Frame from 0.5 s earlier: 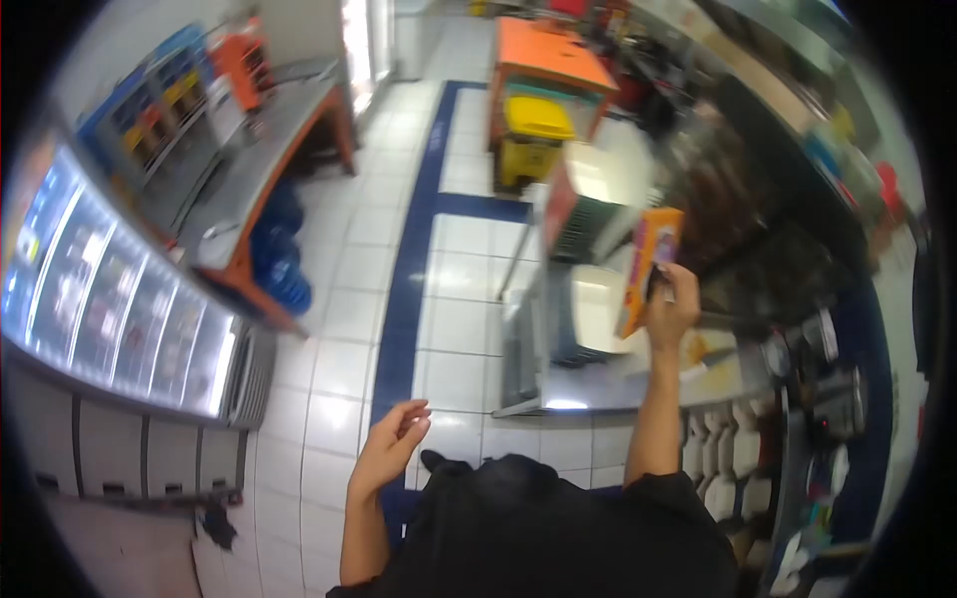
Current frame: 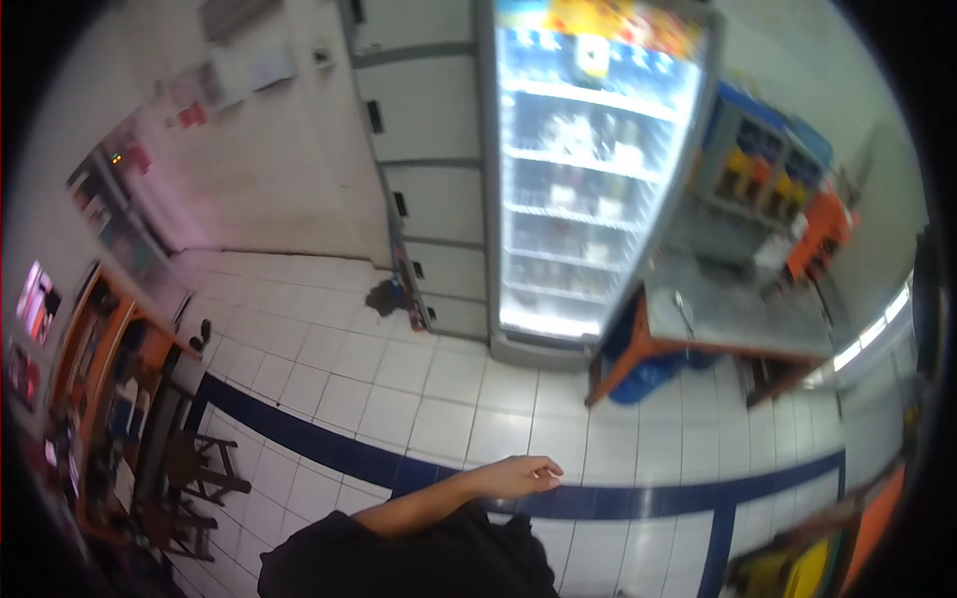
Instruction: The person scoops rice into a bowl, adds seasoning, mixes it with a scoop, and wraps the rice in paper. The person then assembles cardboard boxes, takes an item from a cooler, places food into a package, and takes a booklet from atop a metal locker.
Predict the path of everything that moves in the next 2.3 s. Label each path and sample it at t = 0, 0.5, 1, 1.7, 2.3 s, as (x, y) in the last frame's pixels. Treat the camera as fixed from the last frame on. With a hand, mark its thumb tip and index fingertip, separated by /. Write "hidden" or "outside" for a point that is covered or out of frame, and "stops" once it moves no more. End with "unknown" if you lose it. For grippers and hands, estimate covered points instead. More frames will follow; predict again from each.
left hand: (554, 484)/(557, 477) (465, 331)/(476, 329) (380, 208)/(388, 209) (393, 123)/(366, 118) (385, 124)/(354, 120)
right hand: (746, 589)/(757, 585) (507, 106)/(507, 95) outside outside outside

